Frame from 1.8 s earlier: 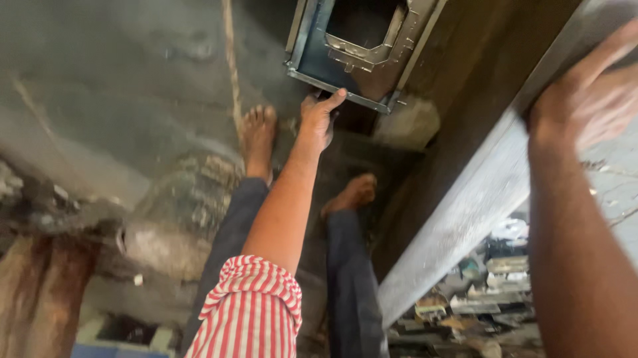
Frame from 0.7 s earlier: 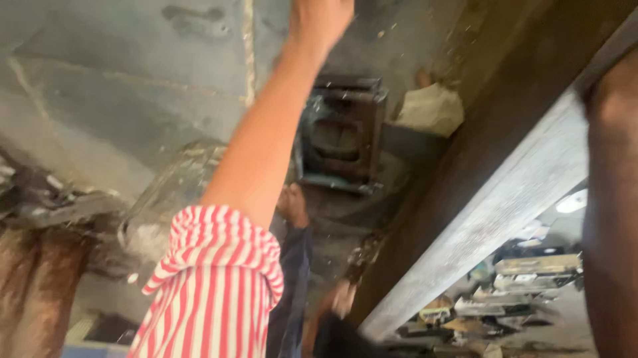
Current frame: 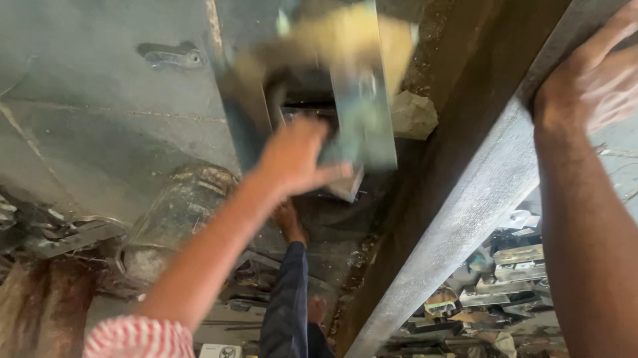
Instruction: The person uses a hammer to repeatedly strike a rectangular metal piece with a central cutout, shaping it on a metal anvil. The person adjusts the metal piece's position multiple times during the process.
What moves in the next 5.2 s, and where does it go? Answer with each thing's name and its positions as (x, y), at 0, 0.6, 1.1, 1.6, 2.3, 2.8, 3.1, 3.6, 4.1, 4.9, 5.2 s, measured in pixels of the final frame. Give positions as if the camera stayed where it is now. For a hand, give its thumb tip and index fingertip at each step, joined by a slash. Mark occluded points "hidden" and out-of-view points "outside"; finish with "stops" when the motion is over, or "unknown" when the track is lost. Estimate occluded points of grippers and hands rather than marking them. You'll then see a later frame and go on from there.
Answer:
blue-tinted metal plate with cutout: (309, 104) (332, 247) (332, 247) (332, 247) (330, 281) (325, 330) outside outside outside (396, 309) (374, 295)
gray-brown metal plate with cutout: (384, 55) (403, 330) stops
hammer with dark wooden handle: hidden hidden hidden hidden hidden (431, 277) (431, 277) (428, 263) (427, 266) (468, 263) (461, 261)
left hand: (351, 172)/(322, 126) (354, 273)/(345, 257) (339, 252)/(329, 239) (347, 244)/(336, 232) (380, 231)/(359, 215) (372, 325)/(361, 305) outside/(417, 353) (404, 343)/(405, 331) outside/(434, 357) (412, 352)/(387, 322) (398, 333)/(371, 307)
right hand: (623, 23)/(621, 16) (579, 49)/(584, 49) (507, 128)/(524, 117) (495, 144)/(510, 136) (558, 130)/(567, 113) outside (541, 266)/(547, 255) (422, 258)/(435, 247) (418, 257)/(425, 243) (443, 250)/(456, 240) (442, 253)/(451, 241)

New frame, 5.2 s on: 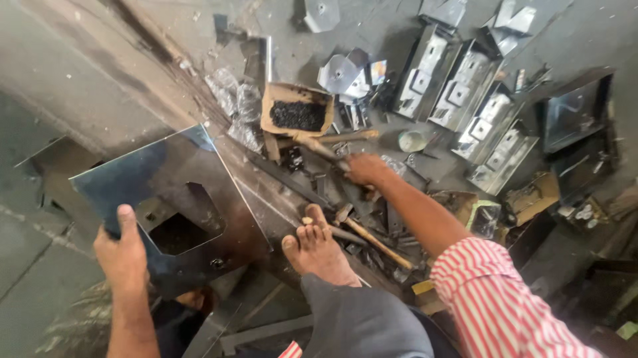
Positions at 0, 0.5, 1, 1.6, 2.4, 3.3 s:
blue-tinted metal plate with cutout: (177, 217) (187, 202) (195, 193) (209, 183) (214, 182) (214, 188)
hammer with dark wooden handle: (329, 156) (340, 173) stops
hammer with light wooden handle: (374, 241) (364, 225) (318, 198) (196, 186) (204, 187) (321, 199)
left hand: (127, 206)/(125, 210) (136, 200)/(131, 203) (138, 198)/(130, 201) (149, 189)/(140, 195) (149, 184)/(138, 192) (156, 186)/(150, 185)
right hand: (347, 173)/(349, 157) (367, 253)/(362, 237) (344, 206)/(343, 176) (283, 166)/(253, 140) (291, 162)/(259, 142) (352, 195)/(345, 175)

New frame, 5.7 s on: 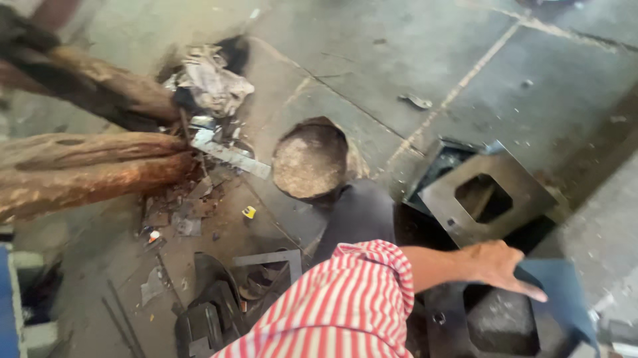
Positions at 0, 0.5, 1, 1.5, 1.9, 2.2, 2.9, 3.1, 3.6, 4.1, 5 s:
blue-tinted metal plate with cutout: (503, 316) (494, 308) (492, 309) (480, 314) (486, 311) (490, 315) (487, 313) (485, 318) (487, 313) (485, 313) (498, 313)
left hand: (544, 306)/(508, 274) (537, 284)/(515, 261) (532, 288)/(512, 261) (527, 289)/(507, 262) (526, 288)/(504, 262) (530, 288)/(508, 263) (528, 286)/(505, 256) (529, 289)/(506, 260) (531, 287)/(507, 256) (525, 289)/(500, 258) (478, 281)/(532, 259)

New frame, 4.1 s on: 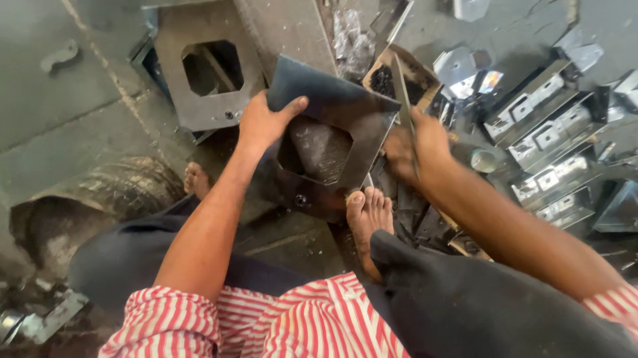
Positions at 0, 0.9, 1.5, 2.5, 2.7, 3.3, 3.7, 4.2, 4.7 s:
blue-tinted metal plate with cutout: (316, 147) (316, 140) (317, 159) (319, 156) (315, 160) (321, 158) (324, 157) (324, 152) (321, 159)
long flat metal file: (404, 99) (438, 62) (392, 112) (327, 38) (369, 2) (387, 79) (380, 90) (395, 107) (375, 83)
left hand: (305, 103)/(278, 99) (284, 138)/(278, 79) (311, 103)/(282, 102) (311, 98)/(281, 99) (313, 96)/(275, 90) (323, 105)/(268, 84) (324, 102)/(269, 82) (322, 100)/(270, 86) (320, 100)/(264, 78)
right hand: (415, 114)/(409, 132) (444, 120)/(440, 119) (424, 143)/(418, 117) (396, 88)/(387, 65) (401, 61)/(398, 31) (423, 86)/(421, 73) (406, 106)/(402, 85) (419, 107)/(404, 120) (397, 88)/(387, 112)

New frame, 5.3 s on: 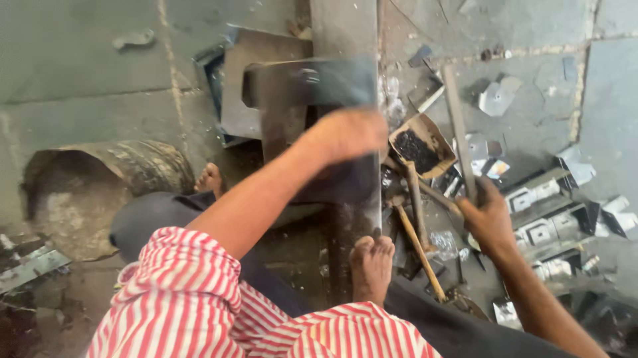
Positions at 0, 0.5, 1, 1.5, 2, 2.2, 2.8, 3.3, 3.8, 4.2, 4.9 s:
blue-tinted metal plate with cutout: (319, 129) (342, 159) (352, 158) (350, 155) (352, 167) (351, 167) (352, 156) (351, 155) (352, 154) (356, 156) (329, 168)
long flat metal file: (459, 134) (417, 137) (435, 179) (433, 170) (431, 111) (470, 123) (439, 113) (474, 122) (413, 154) (403, 164) (460, 118)
left hand: (369, 143)/(375, 141) (342, 98)/(310, 96) (351, 106)/(325, 99) (352, 106)/(321, 99) (352, 108)/(320, 100) (352, 99)/(326, 86) (353, 101)/(320, 94) (350, 101)/(319, 93) (351, 99)/(323, 91) (359, 92)/(331, 83) (324, 143)/(352, 104)
right hand: (457, 194)/(467, 173) (424, 197)/(439, 180) (442, 233)/(454, 209) (438, 215)/(448, 192) (444, 184)/(449, 163) (501, 157)/(488, 147) (475, 150)/(462, 144) (470, 144)/(462, 135) (426, 189)/(415, 200) (418, 180)/(416, 184) (456, 174)/(463, 172)

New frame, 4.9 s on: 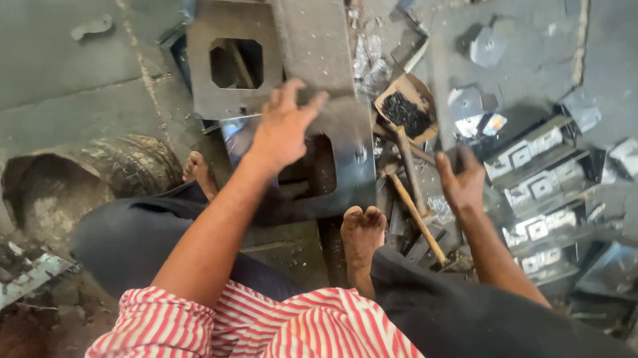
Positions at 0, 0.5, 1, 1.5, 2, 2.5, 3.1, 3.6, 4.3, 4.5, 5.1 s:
blue-tinted metal plate with cutout: (304, 162) (312, 171) (308, 168) (309, 167) (317, 161) (316, 164) (315, 170) (316, 166) (320, 158) (315, 158) (317, 166)
long flat metal file: (442, 94) (393, 143) (373, 119) (357, 77) (420, 62) (403, 111) (375, 96) (431, 99) (416, 86) (408, 104) (383, 108)
left hand: (297, 136)/(321, 91) (331, 119)/(290, 89) (330, 115)/(289, 86) (331, 117)/(290, 91) (340, 117)/(291, 79) (343, 116)/(276, 56) stops
right hand: (440, 156)/(448, 151) (413, 177)/(414, 152) (408, 169)/(407, 142) (399, 143)/(399, 117) (431, 107)/(437, 87) (431, 120)/(434, 118) (398, 129)/(395, 104) (434, 111)/(422, 118) (431, 114)/(416, 137) (430, 159)/(423, 182) (412, 144)/(414, 166)

